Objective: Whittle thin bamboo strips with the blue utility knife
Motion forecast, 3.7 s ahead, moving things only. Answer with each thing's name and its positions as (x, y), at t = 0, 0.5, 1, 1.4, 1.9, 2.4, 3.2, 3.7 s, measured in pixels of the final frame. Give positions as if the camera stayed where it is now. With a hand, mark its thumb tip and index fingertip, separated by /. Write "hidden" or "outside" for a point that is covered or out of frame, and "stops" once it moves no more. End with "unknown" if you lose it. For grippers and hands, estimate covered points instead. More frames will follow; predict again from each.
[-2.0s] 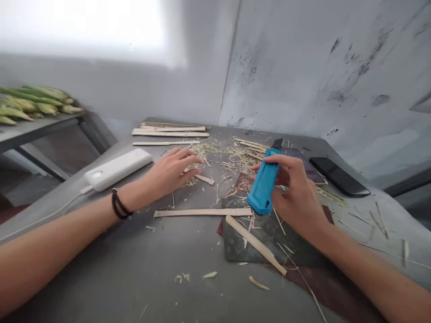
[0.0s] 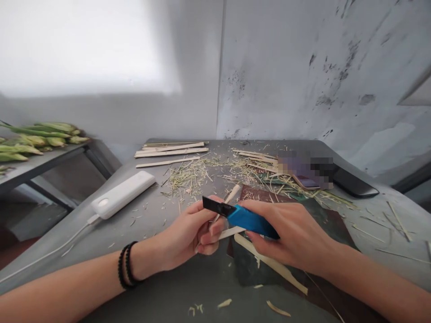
blue utility knife: (244, 218) (242, 215) (242, 210) (243, 206) (244, 204) (247, 202) (309, 152) (265, 195)
short bamboo strip: (221, 213) (215, 214) (213, 211) (212, 211) (213, 211) (215, 208) (216, 209) (215, 213)
left hand: (227, 209)/(218, 215) (224, 204)/(212, 212) (221, 209)/(211, 214) (221, 210)/(205, 221) (219, 205)/(205, 221) (220, 203)/(205, 219) (223, 205)/(215, 216) (223, 201)/(214, 213)
right hand: (252, 227)/(241, 212) (246, 226)/(242, 209) (247, 222)/(244, 207) (248, 218)/(247, 201) (251, 213)/(248, 195) (254, 211)/(251, 191) (306, 160)/(307, 145) (271, 205)/(266, 190)

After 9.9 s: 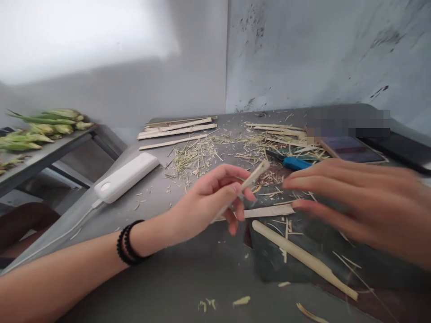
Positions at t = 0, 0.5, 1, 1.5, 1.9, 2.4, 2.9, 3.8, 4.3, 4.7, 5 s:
short bamboo strip: (240, 191) (198, 154) (197, 163) (197, 172) stops
long flat bamboo strip: (251, 214) (251, 214) (255, 183) (260, 182) (265, 184) (268, 187) (267, 187) (287, 203) (285, 203) (274, 201) (196, 231)
left hand: (244, 184)/(251, 183) (196, 159)/(207, 155) (223, 193)/(230, 188) (229, 198)/(235, 186) (228, 200)/(238, 192) (227, 205)/(239, 193) (239, 203)/(248, 185) (296, 209)/(282, 230) (288, 203)/(282, 224) (277, 202)/(266, 224) (244, 171)/(240, 186)
right hand: (305, 212)/(291, 196) (285, 211)/(281, 212) (312, 169)/(305, 167) (309, 163)/(295, 174) (312, 166)/(308, 191) (323, 165)/(326, 193) (309, 167)/(295, 187) (292, 198)/(326, 215) (290, 196)/(324, 213) (282, 196)/(297, 209) (284, 218)/(296, 220)

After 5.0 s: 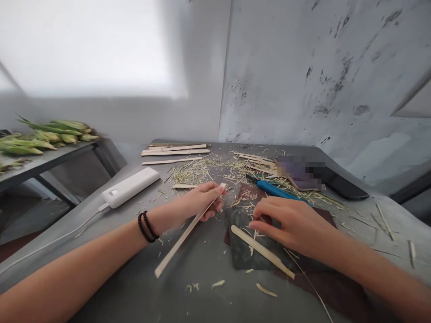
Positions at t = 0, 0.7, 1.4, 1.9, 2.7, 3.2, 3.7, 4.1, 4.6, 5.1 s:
blue utility knife: (275, 189) (271, 187) (255, 212) (252, 212) (253, 218) (251, 212) (253, 207) (271, 186) (254, 206) (254, 212)
long flat bamboo strip: (191, 228) (205, 237) (195, 226) (195, 227) (196, 230) (198, 230) (197, 230) (197, 232) (197, 230) (198, 236)
left hand: (228, 186)/(224, 198) (229, 206)/(228, 193) (226, 203)/(212, 206) (226, 198)/(215, 211) (226, 206)/(214, 215) (228, 209)/(216, 214) (228, 204)/(218, 211) (229, 203)/(220, 218) (228, 202)/(219, 214) (229, 204)/(221, 218)
right hand: (253, 222)/(263, 225) (275, 194)/(271, 178) (253, 222)/(249, 208) (252, 220)/(251, 210) (252, 227)/(246, 211) (251, 221)/(250, 209) (254, 213)/(256, 201) (267, 191)/(270, 186) (254, 213)/(255, 202) (252, 220)/(251, 213)

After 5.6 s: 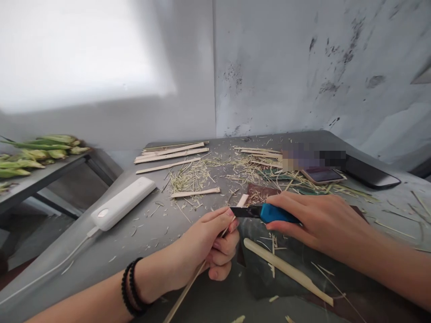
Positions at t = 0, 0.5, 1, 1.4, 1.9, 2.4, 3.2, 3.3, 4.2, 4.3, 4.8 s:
blue utility knife: (268, 213) (273, 210) (270, 222) (281, 191) (269, 220) (269, 214) (271, 210) (272, 209) (379, 120) (336, 149) (280, 236)
long flat bamboo strip: (207, 258) (208, 262) (208, 261) (210, 264) (208, 260) (211, 258) (211, 259) (211, 258) (213, 265) (210, 263) (210, 267)
left hand: (239, 211)/(231, 230) (238, 215)/(233, 235) (240, 214)/(234, 235) (243, 220)/(236, 243) (240, 212)/(234, 235) (238, 212)/(234, 234) (239, 213)/(233, 236) (240, 213)/(234, 236) (242, 222)/(236, 249) (240, 219)/(237, 242) (239, 220)/(233, 232)
right hand: (269, 225)/(269, 208) (274, 219)/(272, 212) (272, 230)/(268, 228) (279, 203)/(286, 193) (273, 230)/(265, 223) (271, 224)/(269, 210) (274, 222)/(273, 202) (275, 221)/(275, 201) (350, 133)/(368, 128) (329, 149)/(330, 145) (279, 255)/(267, 223)

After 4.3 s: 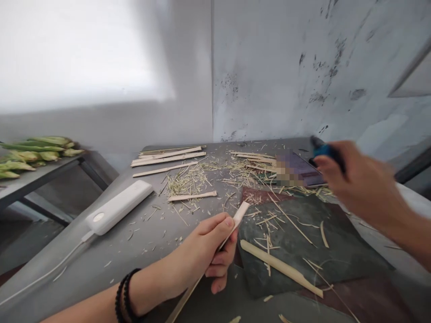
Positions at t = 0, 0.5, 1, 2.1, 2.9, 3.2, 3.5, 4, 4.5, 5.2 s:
blue utility knife: (326, 154) (276, 237) (268, 221) (283, 184) (269, 218) (272, 223) (272, 217) (271, 211) (275, 202) (279, 197)
long flat bamboo strip: (209, 265) (210, 269) (212, 263) (204, 261) (210, 260) (210, 262) (209, 262) (208, 260) (207, 252) (209, 253)
left hand: (238, 221)/(236, 244) (237, 222)/(232, 233) (238, 218)/(236, 232) (233, 219)/(237, 229) (237, 217)/(234, 228) (238, 220)/(237, 232) (237, 219)/(239, 231) (237, 215)/(241, 227) (234, 212)/(239, 221) (237, 219)/(241, 228)
right hand: (319, 154)/(320, 151) (275, 255)/(264, 225) (270, 235)/(260, 218) (280, 195)/(286, 186) (270, 228)/(265, 220) (270, 237)/(275, 227) (271, 229)/(277, 221) (273, 221)/(275, 207) (277, 208)/(281, 197) (283, 196)/(281, 192)

